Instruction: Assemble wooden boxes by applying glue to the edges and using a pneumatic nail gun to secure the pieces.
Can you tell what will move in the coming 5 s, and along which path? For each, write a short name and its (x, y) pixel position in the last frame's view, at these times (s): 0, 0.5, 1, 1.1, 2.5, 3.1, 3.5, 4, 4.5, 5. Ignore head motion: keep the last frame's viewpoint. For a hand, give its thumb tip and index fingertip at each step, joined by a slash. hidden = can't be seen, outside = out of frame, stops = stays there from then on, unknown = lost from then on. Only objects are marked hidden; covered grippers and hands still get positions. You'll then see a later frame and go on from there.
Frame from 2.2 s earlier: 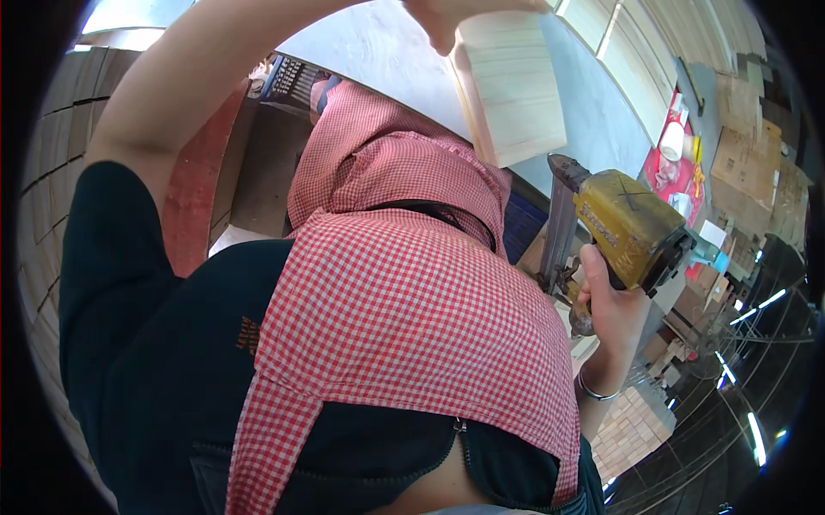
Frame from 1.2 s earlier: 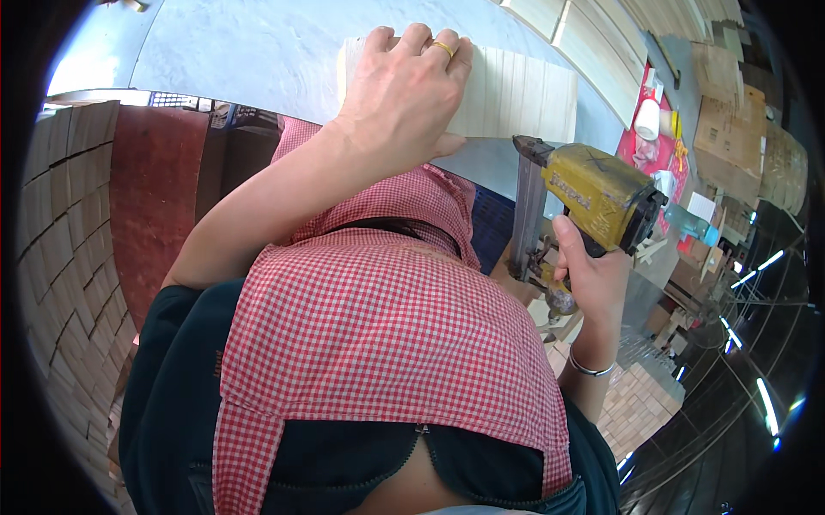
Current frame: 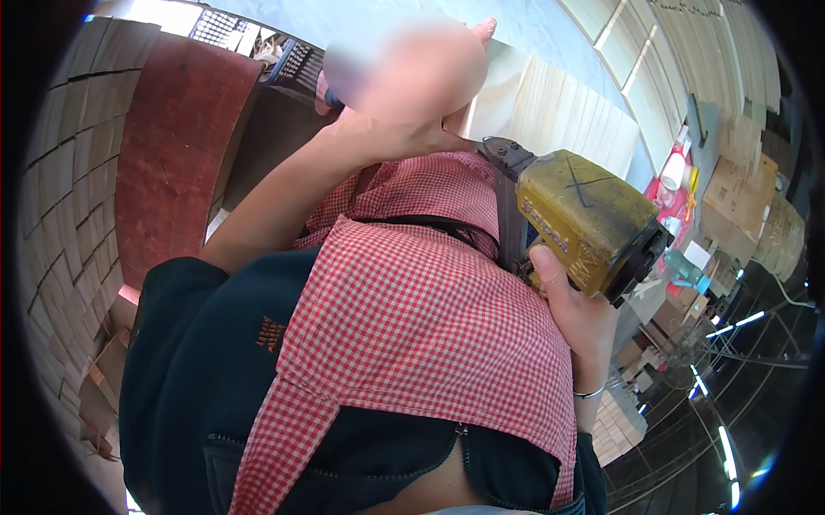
wooden box with bottom panel: (557, 113) (537, 93) (513, 78) (514, 78) (546, 88) (619, 145) (599, 124) (568, 95) (535, 70) (280, 23)
yellow pneumatic nail gun: (580, 225) (578, 232) (595, 224) (615, 211) (614, 269) (618, 216) (624, 204) (639, 209) (661, 255) (641, 232)
left hand: (470, 131)/(495, 27) (474, 132)/(496, 27) (478, 135)/(498, 27) (477, 136)/(500, 28) (416, 113)/outside (503, 163)/(529, 67) unknown
right hand: (528, 258)/(560, 230) (521, 264)/(557, 241) (543, 260)/(584, 231) (559, 246)/(600, 219) (583, 276)/(578, 269) (572, 238)/(591, 217) (579, 232)/(605, 203) (602, 227)/(624, 209) (635, 256)/(648, 254) (626, 233)/(642, 240)

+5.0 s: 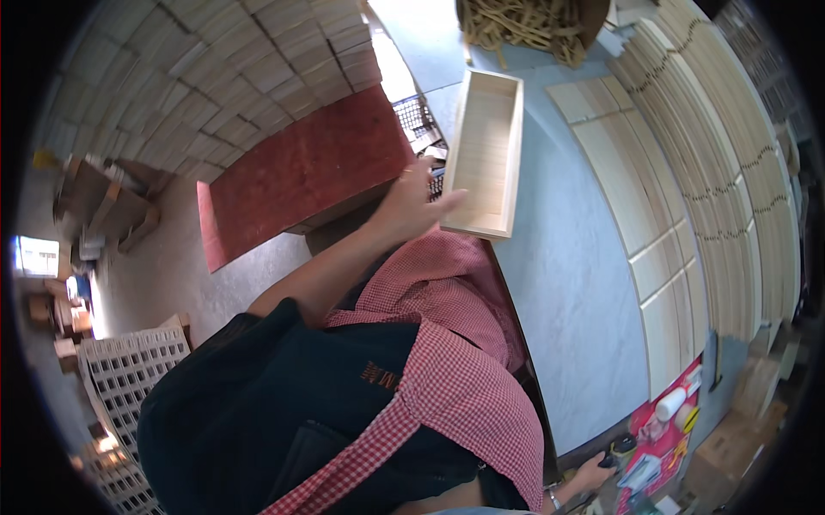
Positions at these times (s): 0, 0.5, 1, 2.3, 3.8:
wooden box with bottom panel: (485, 154) (275, 195) (224, 234) (205, 226) (205, 226)
folding wooden box frame: (624, 225) (624, 225) (624, 225) (647, 225) (604, 267)
left hand: (452, 196)/(436, 164) (274, 236)/(274, 222) (252, 252)/(248, 254) (264, 230)/(261, 233) (569, 173)/(582, 167)
right hand: (604, 456)/(616, 467) (656, 400)/(669, 404) (668, 336)/(671, 337) (642, 351)/(659, 343) (591, 323)/(592, 318)

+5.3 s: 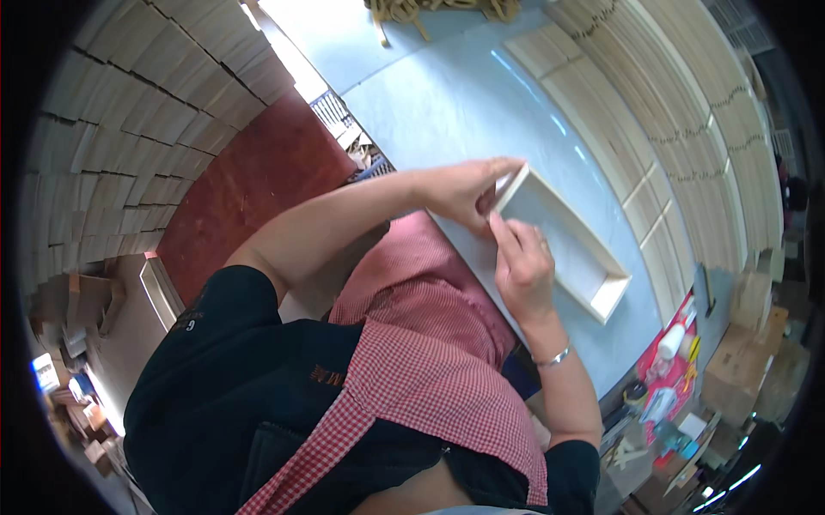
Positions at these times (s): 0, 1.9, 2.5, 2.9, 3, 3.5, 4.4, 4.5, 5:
folding wooden box frame: (562, 242) (553, 235) (560, 239) (564, 242) (565, 237) (528, 248) (553, 248) (552, 244) (560, 246)
tan rubber band: hidden hidden hidden (374, 28) (374, 28) (385, 34) (543, 165) (542, 169) (549, 235)
left hand: (488, 233)/(521, 169) (492, 234)/(527, 179) (482, 242)/(537, 181) (487, 245)/(540, 199) (490, 243)/(532, 208) (492, 247)/(526, 211) (482, 236)/(525, 163) stops
right hand: (500, 243)/(492, 215) (503, 226)/(523, 225) (489, 229)/(506, 232) (493, 226)/(497, 218) (492, 199)/(495, 188) (401, 55)/(413, 54) (522, 193)/(522, 186) (517, 207)/(516, 197) (530, 297)/(534, 280)

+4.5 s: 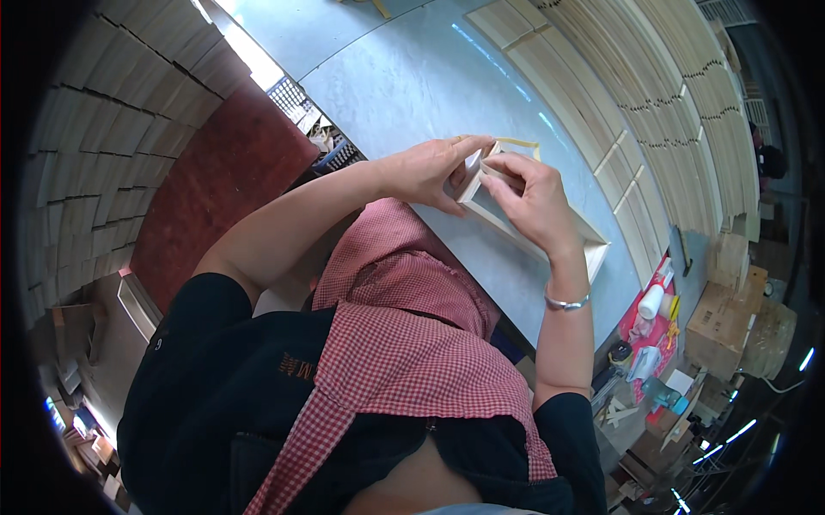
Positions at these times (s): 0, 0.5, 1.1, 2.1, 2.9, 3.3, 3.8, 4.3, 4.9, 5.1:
folding wooden box frame: (528, 216) (537, 218) (525, 211) (539, 221) (546, 228) (556, 233) (559, 237) (528, 235) (514, 230) (540, 224)
tan rubber band: (516, 143) (525, 207) (514, 237) (468, 187) (458, 173) (511, 196) (571, 226) (517, 266) (516, 263) (535, 269)
left hand: (455, 212)/(493, 140) (456, 203)/(493, 138) (444, 202)/(482, 139) (467, 170)/(464, 175) (448, 177)/(449, 177) (431, 182)/(447, 161) (477, 171)/(490, 153) (511, 146)/(498, 150) (501, 146)/(494, 138) (519, 201)/(534, 182)
right hand: (491, 182)/(490, 172) (510, 270)/(513, 253) (576, 276)/(589, 250) (457, 195)/(482, 200) (474, 210)/(463, 197) (513, 237)/(528, 220) (607, 309)/(613, 291) (598, 279)/(592, 278) (644, 290)/(650, 304) (647, 296)/(650, 309)

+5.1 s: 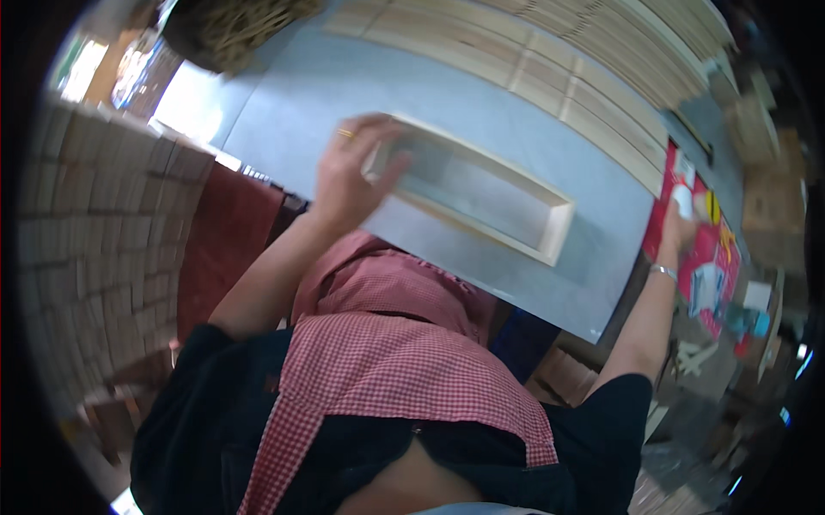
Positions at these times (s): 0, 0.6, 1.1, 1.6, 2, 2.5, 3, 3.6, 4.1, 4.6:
white glue bottle with red nozzle: (682, 201) (503, 200) (462, 180) (470, 144) (494, 154) (564, 204) (613, 252) (604, 299) (494, 247) (468, 227)
left hand: (401, 160)/(399, 133) (458, 247)/(475, 231) (454, 253)/(469, 241) (454, 251)/(467, 238) (452, 248)/(465, 233) (450, 251)/(454, 238) (447, 254)/(447, 243) (448, 252)/(450, 240) (454, 253)/(460, 234) (454, 253)/(459, 234)
right hand: (669, 198)/(682, 213) (517, 208)/(538, 184) (458, 191)/(496, 155) (460, 154)/(502, 125) (485, 162)/(530, 139) (559, 209)/(600, 198) (610, 254)/(643, 252) (601, 303)/(636, 299) (502, 259)/(542, 238) (465, 234)/(511, 210)

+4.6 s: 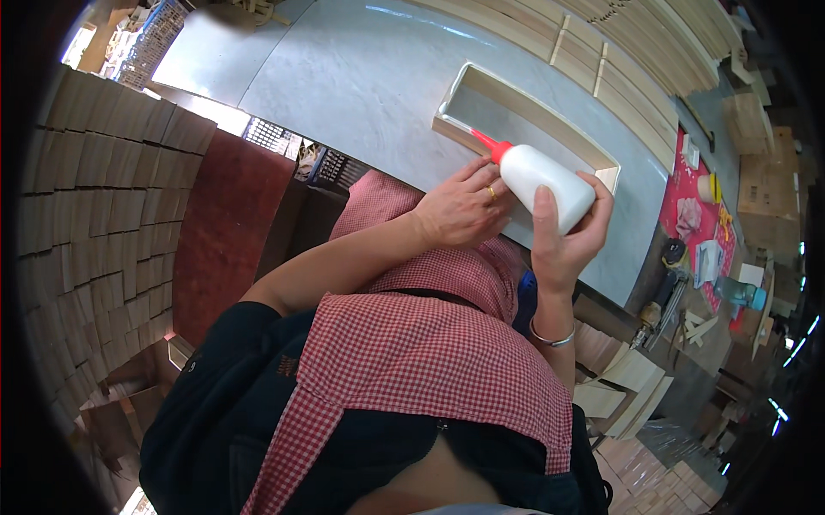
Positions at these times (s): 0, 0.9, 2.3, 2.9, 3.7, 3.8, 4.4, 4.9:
white glue bottle with red nozzle: (543, 185) (634, 280) (686, 188) stops
thin rectangular wooden panel: hidden hidden hidden hidden (539, 177) (526, 157) (526, 125) (523, 131)
left hand: (504, 216)/(509, 198) (498, 216)/(506, 196) (460, 201)/(477, 183) (472, 205)/(488, 186) (472, 144)/(486, 145) (439, 130)/(454, 129) (436, 122)/(429, 110) (438, 127)/(429, 112)
right hand: (539, 192)/(578, 174) (635, 285)/(657, 283) (699, 267)/(705, 272) (630, 350)/(618, 371) (565, 264)/(594, 198) (567, 246)/(588, 180) (591, 197)/(596, 132) (582, 196)/(585, 138)

